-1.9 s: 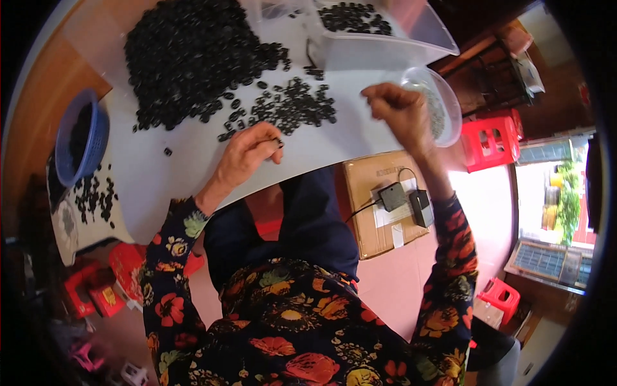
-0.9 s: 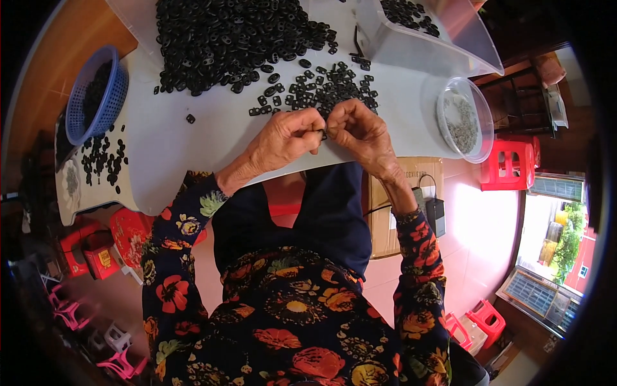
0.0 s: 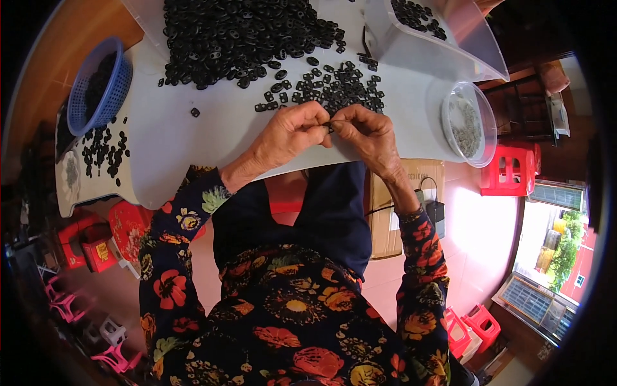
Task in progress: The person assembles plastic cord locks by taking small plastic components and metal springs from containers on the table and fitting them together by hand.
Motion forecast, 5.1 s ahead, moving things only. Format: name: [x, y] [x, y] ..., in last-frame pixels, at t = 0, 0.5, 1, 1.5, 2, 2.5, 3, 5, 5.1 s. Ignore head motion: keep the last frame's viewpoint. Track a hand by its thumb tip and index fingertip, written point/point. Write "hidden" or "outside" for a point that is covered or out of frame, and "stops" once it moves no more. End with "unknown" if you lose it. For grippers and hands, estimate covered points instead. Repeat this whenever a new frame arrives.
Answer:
small black plastic cord lock insert: [329, 127] [326, 121] [326, 116] [335, 114] [331, 111] [334, 108] [333, 105] hidden hidden
black oval cord lock housing: hidden hidden hidden hidden [313, 82] [327, 98] [328, 104] [334, 114] [335, 116]
left hand: [322, 130]/[327, 129] [319, 124]/[324, 122] [321, 122]/[324, 120] [280, 75]/[281, 68] [309, 84]/[310, 93] [324, 92]/[325, 108] [325, 99]/[323, 108] [333, 105]/[322, 111] [334, 109]/[323, 113]
right hand: [338, 124]/[335, 124] [342, 111]/[337, 111] [332, 113]/[330, 115] [337, 117]/[338, 115] [335, 115]/[332, 111] [337, 114]/[341, 104] [337, 114]/[341, 99] [322, 125]/[333, 106] [322, 125]/[335, 109]

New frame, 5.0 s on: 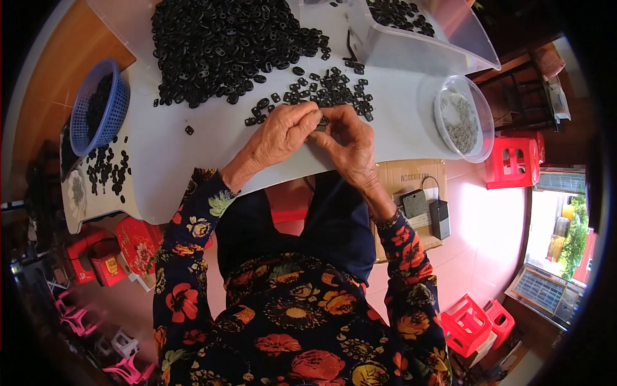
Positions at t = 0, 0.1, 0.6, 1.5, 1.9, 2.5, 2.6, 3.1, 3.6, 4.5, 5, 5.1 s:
black oval cord lock housing: [322, 123] [323, 124] [323, 126] [324, 126] [323, 123] [327, 122] [325, 116] [411, 0] hidden hidden hidden hidden
small black plastic cord lock insert: hidden hidden hidden hidden hidden hidden hidden hidden hidden [322, 92] [322, 112] [318, 113]
left hand: [319, 114]/[310, 120] [321, 118]/[311, 122] [322, 120]/[313, 124] [319, 118]/[312, 126] [317, 114]/[309, 124] [324, 113]/[316, 125] [320, 107]/[313, 119] [339, 143]/[333, 143] [293, 74]/[297, 69] [314, 97]/[314, 96] [313, 114]/[319, 107] [313, 117]/[317, 111]
right hand: [311, 134]/[321, 115] [312, 134]/[323, 117] [314, 135]/[324, 120] [315, 134]/[324, 119] [315, 132]/[321, 116] [322, 128]/[323, 116] [323, 121]/[320, 112] outside [346, 86]/[346, 81] [345, 111]/[347, 103] [329, 116]/[329, 109] [324, 116]/[326, 113]

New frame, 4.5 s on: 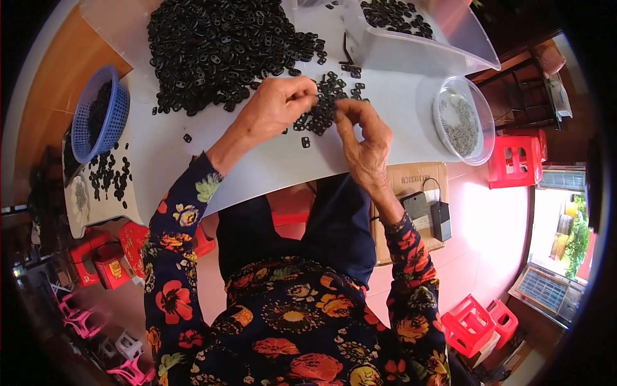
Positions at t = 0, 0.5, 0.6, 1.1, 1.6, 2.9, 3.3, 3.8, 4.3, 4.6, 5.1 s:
small black plastic cord lock insert: [317, 96] [316, 117] [313, 118] [310, 128] [303, 136] [304, 138] stops
left hand: [309, 102]/[309, 100] [308, 119]/[314, 112] [308, 122]/[312, 116] [302, 123]/[311, 123] [298, 132]/[303, 133] [300, 135]/[304, 136] stops
right hand: [339, 115]/[341, 107] [323, 120]/[323, 114] [319, 121]/[320, 118] [394, 106]/[393, 103] [466, 101]/[460, 94] [444, 104]/[442, 101] [447, 104]/[448, 101] [461, 99]/[459, 98] [468, 99]/[466, 96] [466, 98]/[464, 95] [452, 103]/[451, 100]

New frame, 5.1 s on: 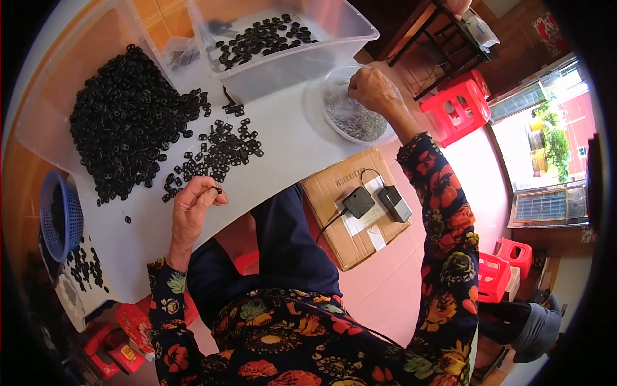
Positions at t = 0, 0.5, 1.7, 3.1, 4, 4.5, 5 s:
small black plastic cord lock insert: [218, 191] [213, 186] [226, 191] [229, 189] [227, 179] [225, 175] [228, 180]
small metal spring: hidden [348, 80] [227, 184] hidden hidden hidden hidden
black oval cord lock housing: hidden hidden hidden hidden hidden [207, 168] [224, 178]
left hand: [213, 189]/[218, 188] [207, 186]/[213, 183] [219, 191]/[223, 194] [225, 195]/[226, 192] [174, 174]/[170, 170] [201, 171]/[210, 170] [216, 178]/[228, 179]
right hand: [353, 91]/[353, 89] [354, 83]/[354, 77] [233, 181]/[228, 169] [230, 184]/[230, 184] [229, 181]/[228, 178] [232, 175]/[227, 172] [233, 176]/[228, 174]

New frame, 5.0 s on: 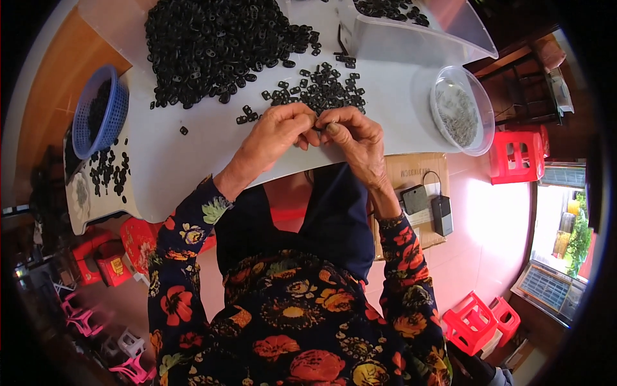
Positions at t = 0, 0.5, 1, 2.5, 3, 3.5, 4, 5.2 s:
small black plastic cord lock insert: [322, 126] [327, 115] [334, 112] [351, 115] [334, 116] [326, 116] hidden hidden
black oval cord lock housing: [315, 124] [321, 113] [325, 111] [328, 118] [322, 111] [321, 113] [329, 109] [324, 125]
left hand: [308, 120]/[318, 126] [313, 119]/[319, 111] [318, 118]/[322, 113] [321, 119]/[325, 125] [313, 104]/[321, 114] [318, 106]/[316, 118] [322, 109]/[316, 119] [316, 119]/[308, 123]
right hand: [329, 125]/[324, 121] [340, 114]/[333, 112] [347, 110]/[338, 109] [360, 109]/[348, 110] [339, 115]/[333, 104] [330, 119]/[334, 105] [329, 119]/[332, 100] [311, 136]/[324, 118]

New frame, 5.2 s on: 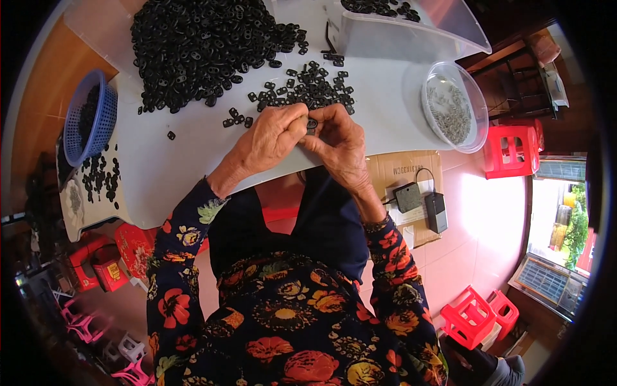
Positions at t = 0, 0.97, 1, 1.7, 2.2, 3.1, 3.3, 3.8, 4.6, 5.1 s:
black oval cord lock housing: [311, 125] [309, 134] [309, 134] [310, 133] [322, 104] hidden hidden hidden hidden hidden
small black plastic cord lock insert: hidden hidden hidden hidden hidden hidden [291, 71] [280, 98] [273, 117] [265, 112]
left hand: [303, 120]/[296, 123] [301, 130]/[294, 130] [300, 130]/[294, 130] [300, 128]/[297, 131] [296, 120]/[292, 124] [287, 126]/[285, 130] [284, 119]/[282, 124] [279, 105]/[282, 103] [270, 116]/[276, 117] [261, 109]/[269, 114]
right hand: [298, 137]/[312, 119] [299, 143]/[312, 128] [299, 143]/[313, 129] [299, 142]/[311, 128] [311, 111]/[326, 98] [303, 70]/[300, 62] [298, 72]/[294, 63] [287, 99]/[285, 101] [322, 103]/[321, 100] [439, 108]/[433, 103]

